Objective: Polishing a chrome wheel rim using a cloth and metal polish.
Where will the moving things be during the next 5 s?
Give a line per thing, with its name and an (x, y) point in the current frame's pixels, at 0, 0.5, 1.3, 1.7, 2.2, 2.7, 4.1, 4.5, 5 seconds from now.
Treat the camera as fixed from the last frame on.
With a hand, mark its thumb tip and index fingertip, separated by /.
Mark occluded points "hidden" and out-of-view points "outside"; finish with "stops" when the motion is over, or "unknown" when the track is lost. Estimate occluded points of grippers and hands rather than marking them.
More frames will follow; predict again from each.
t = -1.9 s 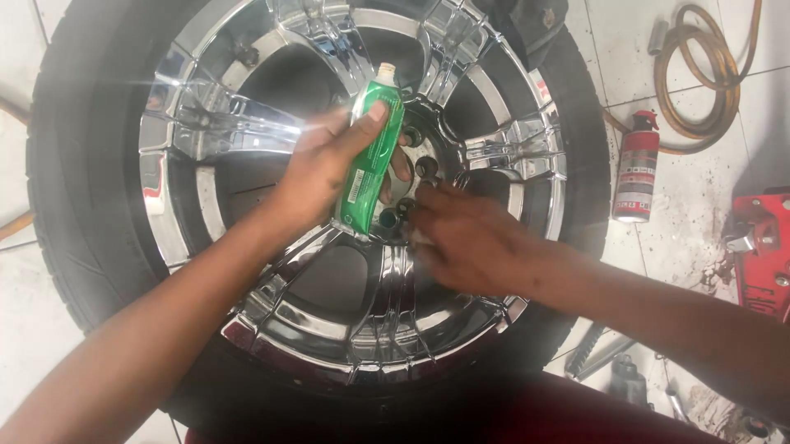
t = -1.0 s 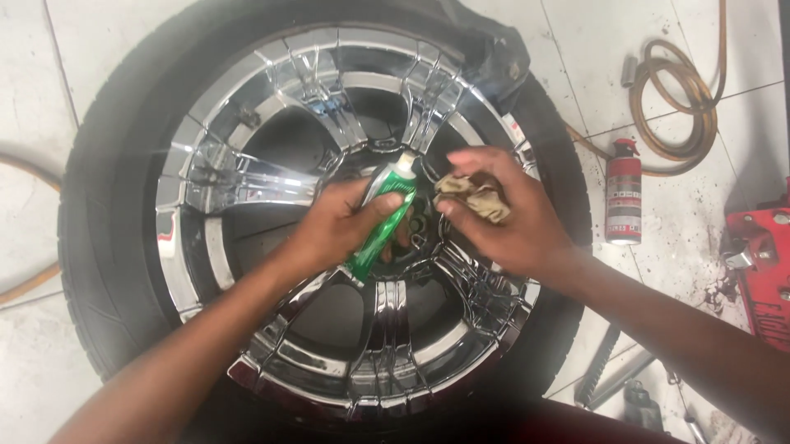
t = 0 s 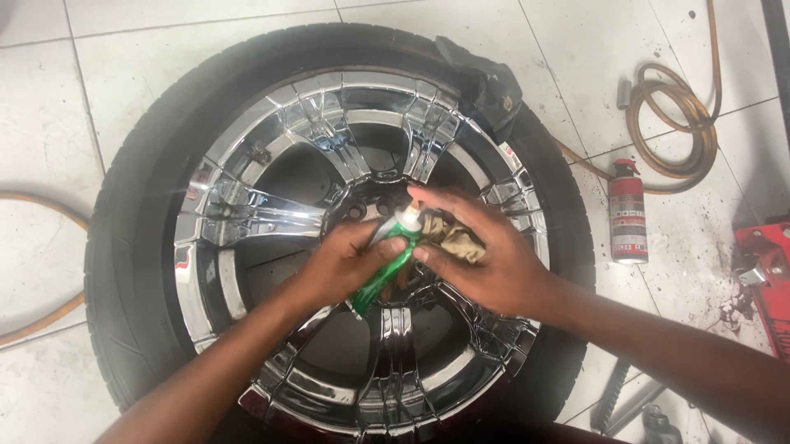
green metal polish tube: (388, 259) (380, 239) (357, 226) stops
dirty beige polishing cloth: (453, 237) (463, 230) hidden hidden hidden hidden hidden (413, 250) (428, 239)
left hand: (401, 246)/(411, 255) (383, 223)/(399, 232) (354, 202)/(379, 207) (355, 201)/(376, 215) (358, 201)/(378, 214) stops
right hand: (421, 258)/(412, 190) (442, 246)/(424, 178) (417, 269)/(405, 221) (417, 268)/(405, 222) (416, 271)/(404, 232) (415, 267)/(405, 231) (412, 268)/(399, 225) (424, 291)/(402, 252) (439, 208)/(436, 180)

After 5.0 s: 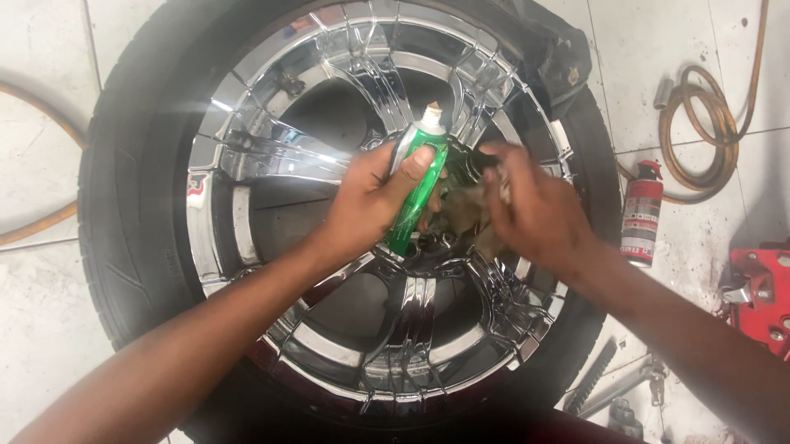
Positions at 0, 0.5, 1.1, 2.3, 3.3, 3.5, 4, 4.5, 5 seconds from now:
green metal polish tube: (416, 181) (417, 178) (398, 169) (402, 164) stops
dirty beige polishing cloth: (472, 212) (451, 170) (431, 167) (448, 174) (435, 170) (434, 169) (435, 170) (439, 178) (436, 180)
left hand: (425, 154)/(438, 174) (424, 145)/(437, 168) (403, 133)/(418, 154) (404, 130)/(423, 152) (408, 122)/(425, 146) (403, 125)/(419, 148) stops
right hand: (492, 181)/(493, 149) (469, 221)/(454, 200) (446, 210)/(432, 187) (464, 219)/(445, 199) (445, 217)/(433, 201) (445, 217)/(432, 201) (437, 223)/(426, 198) (463, 222)/(440, 198) (453, 219)/(440, 202)

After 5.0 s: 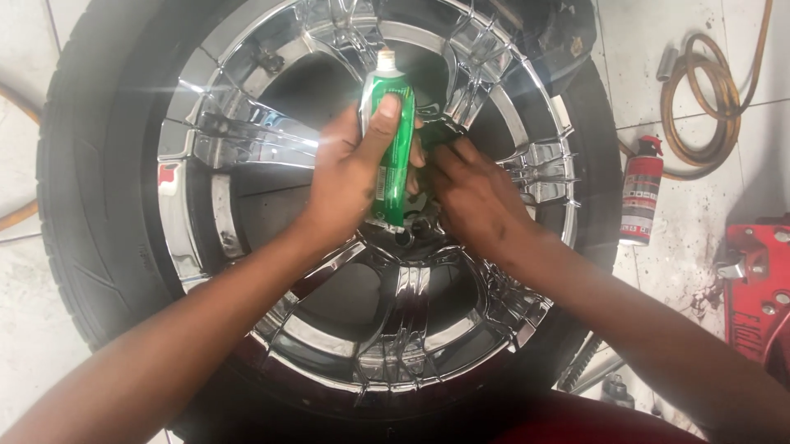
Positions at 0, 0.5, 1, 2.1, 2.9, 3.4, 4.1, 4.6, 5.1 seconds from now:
dirty beige polishing cloth: (428, 160) (437, 161) (440, 190) (438, 196) (434, 181) (432, 189) (439, 185) (441, 192) (440, 196)
right hand: (447, 202)/(432, 184) (449, 212)/(434, 183) (456, 207)/(445, 172) (452, 215)/(438, 189) (446, 203)/(434, 176) (444, 209)/(431, 177) (456, 203)/(446, 164) (449, 203)/(446, 176) (448, 212)/(443, 184)

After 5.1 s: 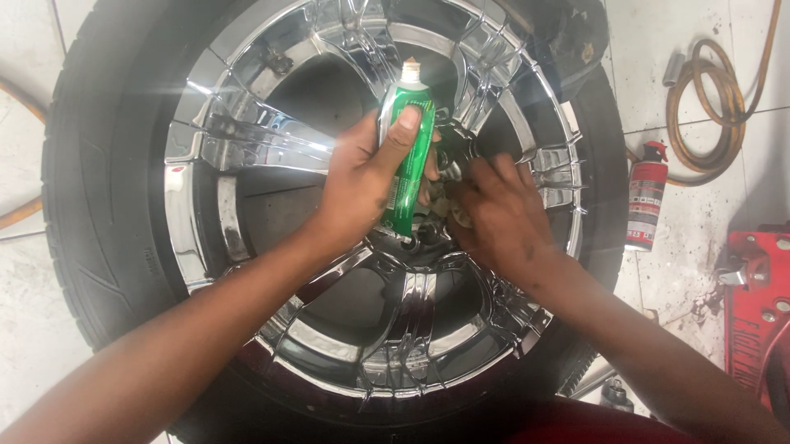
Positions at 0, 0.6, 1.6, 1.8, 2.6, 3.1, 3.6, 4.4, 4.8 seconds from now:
green metal polish tube: (407, 150) (409, 151) (409, 150) (408, 150) (408, 151) (408, 149) (410, 155) (447, 196) (411, 156)
dirty beige polishing cloth: (449, 205) (451, 204) (450, 206) (451, 203) (452, 205) (447, 188) (467, 215) (563, 216) hidden
left hand: (409, 114)/(430, 136) (410, 114)/(433, 140) (409, 113)/(431, 137) (410, 113)/(431, 137) (409, 114)/(431, 138) (412, 112)/(433, 135) (414, 116)/(433, 136) (465, 183)/(478, 185) (418, 120)/(434, 140)
right hand: (456, 221)/(453, 193) (460, 212)/(453, 177) (462, 217)/(453, 174) (460, 218)/(453, 178) (461, 217)/(452, 182) (457, 216)/(451, 185) (481, 200)/(473, 197) (510, 205)/(503, 144) (434, 296)/(455, 203)

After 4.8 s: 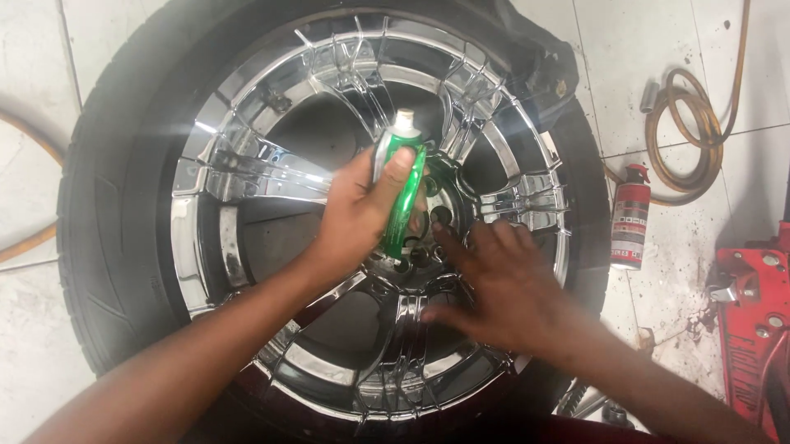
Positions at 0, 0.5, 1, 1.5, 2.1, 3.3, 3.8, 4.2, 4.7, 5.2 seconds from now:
dirty beige polishing cloth: hidden hidden hidden hidden hidden (441, 237) (440, 218) (440, 228) (432, 231) (432, 233)
right hand: (425, 317)/(442, 229) (406, 306)/(417, 224) (406, 304)/(425, 235) (398, 299)/(429, 231) (408, 307)/(425, 249) (465, 266)/(430, 249) (437, 240)/(426, 226) (440, 247)/(432, 230) (438, 244)/(425, 217) (437, 233)/(420, 216)

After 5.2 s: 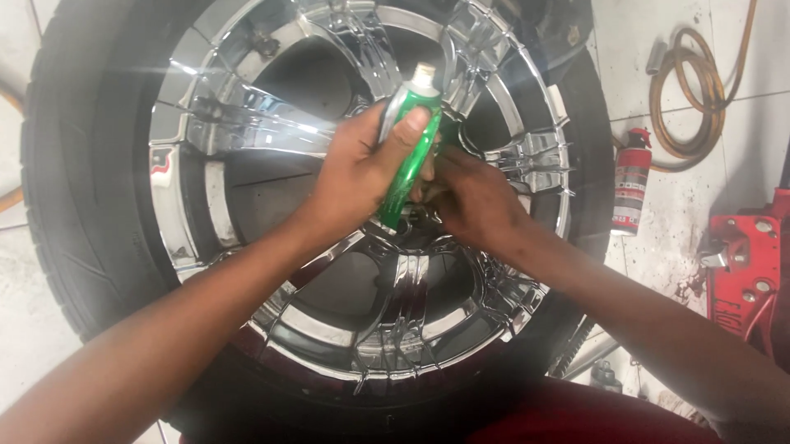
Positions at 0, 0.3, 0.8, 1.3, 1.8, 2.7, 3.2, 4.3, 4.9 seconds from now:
green metal polish tube: (410, 149) (408, 148) (403, 148) (408, 151) (408, 148) (408, 148) (402, 148) (430, 179) (424, 179)
dirty beige polishing cloth: (434, 197) (430, 211) (430, 207) (429, 213) (427, 208) (427, 202) (422, 201) (494, 197) (504, 217)
left hand: (417, 115)/(430, 136) (417, 115)/(430, 138) (411, 113)/(424, 138) (416, 118)/(429, 141) (414, 118)/(426, 141) (417, 117)/(427, 141) (411, 116)/(422, 140) (446, 160)/(455, 170) (440, 155)/(447, 173)
right hand: (439, 197)/(422, 179) (452, 219)/(422, 194) (450, 213)/(423, 192) (454, 221)/(423, 203) (447, 215)/(429, 197) (438, 213)/(429, 201) (432, 211)/(428, 190) (460, 200)/(468, 107) (480, 215)/(492, 134)

